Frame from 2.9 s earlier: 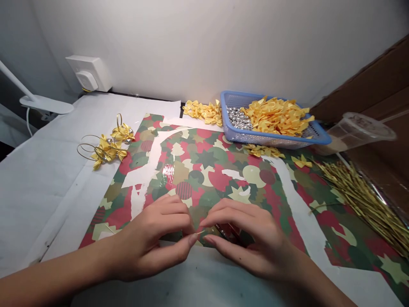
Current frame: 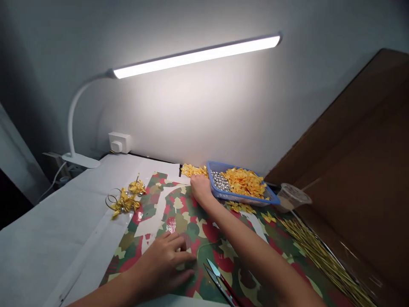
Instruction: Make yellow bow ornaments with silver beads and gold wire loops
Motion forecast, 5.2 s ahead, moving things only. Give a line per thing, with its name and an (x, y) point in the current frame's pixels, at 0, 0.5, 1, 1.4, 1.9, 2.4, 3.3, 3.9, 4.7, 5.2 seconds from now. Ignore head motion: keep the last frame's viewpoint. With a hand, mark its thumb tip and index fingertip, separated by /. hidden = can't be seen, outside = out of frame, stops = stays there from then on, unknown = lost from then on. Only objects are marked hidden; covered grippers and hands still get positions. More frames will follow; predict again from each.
thin gold wire: (212, 244) (212, 244) (212, 244) (212, 244) hidden hidden (219, 238) (234, 235) stops
yellow ribbon bow: hidden (189, 186) (186, 225) (188, 230) (191, 251) (195, 257) (199, 257) (201, 256) (203, 260) (200, 258)
left hand: (187, 265)/(195, 259) (181, 235)/(183, 231) (178, 217)/(185, 217) (186, 228)/(183, 228) (186, 246)/(186, 259) (185, 248)/(188, 265) (193, 250)/(193, 265) (194, 251)/(194, 263) (194, 252)/(197, 261) (195, 252)/(198, 263)
right hand: (186, 184)/(188, 177) (189, 191)/(191, 188) (193, 228)/(198, 230) (193, 242)/(196, 240) (207, 262)/(205, 271) (214, 252)/(218, 256) (214, 241)/(209, 248) (213, 250)/(209, 262) (212, 252)/(210, 269) (209, 254)/(207, 273)

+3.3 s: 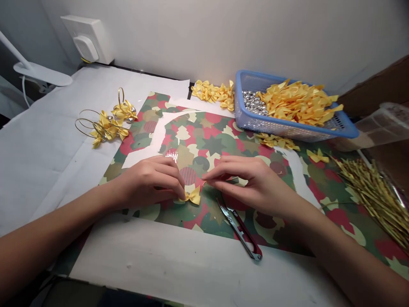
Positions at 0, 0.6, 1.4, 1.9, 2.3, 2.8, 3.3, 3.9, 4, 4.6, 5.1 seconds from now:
thin gold wire: (224, 177) (249, 174) (248, 175) (248, 176) (232, 186) (210, 198) (207, 200) hidden hidden hidden hidden
yellow ribbon bow: (191, 196) (193, 195) (196, 199) (192, 198) (198, 198) (201, 207) (201, 212) (202, 215) (202, 215) (201, 216) (202, 219)
left hand: (184, 188)/(182, 203) (184, 190)/(184, 201) (185, 191)/(189, 200) (186, 190)/(189, 201) (186, 196)/(196, 197) (189, 204)/(187, 209) (188, 208)/(187, 212) (191, 209)/(190, 215) (192, 208)/(191, 215) (190, 209)/(190, 216) (191, 212)/(190, 217)
right hand: (215, 180)/(207, 187) (212, 190)/(204, 201) (210, 193)/(205, 208) (204, 196)/(200, 211) (204, 193)/(204, 201) (202, 204)/(203, 211) (200, 205)/(201, 207) (197, 209)/(201, 209) (197, 208)/(201, 208) (197, 209)/(200, 208) (198, 212)/(200, 210)

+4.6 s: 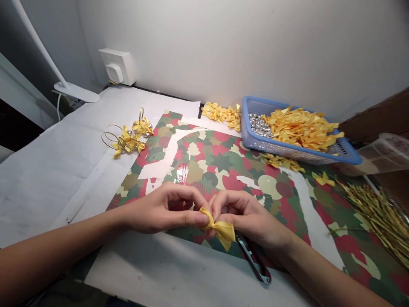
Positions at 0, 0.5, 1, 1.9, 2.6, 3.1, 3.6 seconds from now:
thin gold wire: hidden hidden hidden hidden (230, 207) (219, 205) (206, 194)
yellow ribbon bow: (217, 228) (218, 231) (219, 230) (199, 200) (198, 199) (194, 181) (180, 159)
left hand: (207, 221)/(208, 228) (207, 223)/(207, 228) (209, 223)/(205, 227) (209, 202)/(191, 209) (204, 202)/(190, 210) (191, 177)/(180, 188) (178, 155)/(170, 168)
right hand: (214, 221)/(216, 220) (215, 224)/(216, 222) (215, 226)/(217, 223) (206, 207)/(209, 213) (203, 207)/(207, 205) (253, 225)/(257, 181) unknown

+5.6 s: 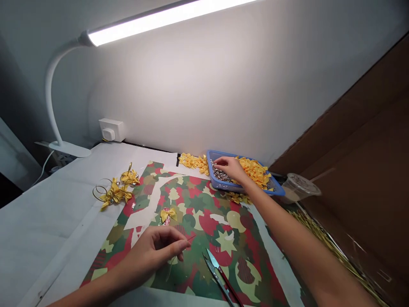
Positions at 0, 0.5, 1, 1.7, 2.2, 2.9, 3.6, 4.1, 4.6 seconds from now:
thin gold wire: (173, 260) (183, 233) (188, 244) (191, 248) (190, 247) (216, 221) (227, 219) (215, 226) (231, 213)
yellow ribbon bow: (168, 215) (168, 215) (168, 215) (168, 215) (168, 215) (168, 242) (191, 249) (193, 263) (189, 251)
silver bead: (214, 165) (203, 229) (203, 241) (200, 249) (195, 247) (170, 247) (191, 255) (190, 268) (184, 254)
left hand: (192, 241)/(186, 254) (187, 232)/(185, 242) (189, 242)/(190, 252) (190, 245)/(192, 256) (191, 248)/(193, 256) (171, 224)/(170, 226) (185, 257)/(190, 245) (197, 273)/(194, 259) (188, 259)/(191, 253)
right hand: (210, 162)/(209, 158) (202, 235)/(199, 225) (203, 244)/(199, 235) (201, 254)/(195, 241) (197, 250)/(195, 251) (251, 210)/(262, 213) (262, 185)/(271, 191) (236, 188)/(243, 195) (275, 167)/(270, 174)

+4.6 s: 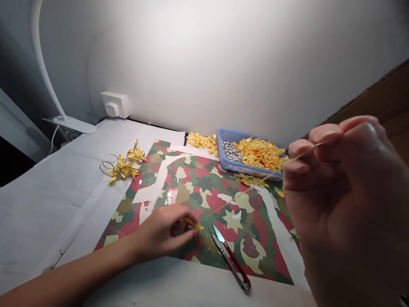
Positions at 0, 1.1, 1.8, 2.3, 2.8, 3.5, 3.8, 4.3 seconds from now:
thin gold wire: (246, 190) (200, 227) (195, 226) (195, 226) (195, 224) (195, 226) (196, 226) (199, 225)
yellow ribbon bow: (193, 224) (194, 213) (194, 213) (194, 213) (196, 213) (196, 214) (196, 214) (200, 213)
silver bead: (188, 227) (192, 217) (194, 218) (194, 218) (195, 220) stops
left hand: (193, 231)/(196, 226) (190, 211)/(190, 214) (188, 214)/(189, 218) (189, 213)/(191, 218) (190, 215)/(188, 225) (189, 216)/(189, 226) (191, 217)/(188, 228) (191, 224)/(194, 227)
right hand: (314, 136)/(314, 140) (205, 213)/(199, 212) (205, 217)/(198, 221) (205, 217)/(197, 221) (206, 218)/(204, 221) (203, 221)/(201, 222) (205, 220)/(204, 230) (207, 223)/(202, 227)

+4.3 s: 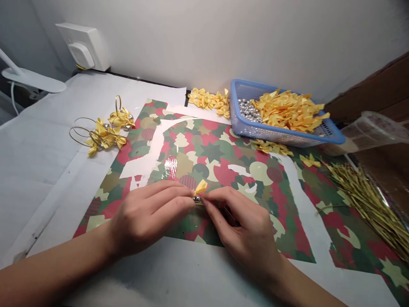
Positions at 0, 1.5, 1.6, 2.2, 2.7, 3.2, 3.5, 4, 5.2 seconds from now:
thin gold wire: (198, 205) hidden (192, 211) (189, 206) (181, 207) (180, 192) (180, 196) (180, 183) (199, 166)
yellow ribbon bow: (200, 188) (208, 201) (205, 196) (204, 192) (184, 187) (183, 177) (181, 180) (181, 172) (187, 186)
silver bead: (197, 200) hidden (187, 216) (182, 218) (174, 225) (171, 223) (172, 223) (171, 199) (170, 199)
right hand: (209, 202)/(202, 207) (207, 214)/(206, 220) (205, 210)/(202, 214) (203, 200)/(202, 207) (182, 180)/(187, 187) (179, 153)/(180, 158) (177, 173)/(187, 179) (177, 160)/(186, 166) (218, 127)/(219, 137)

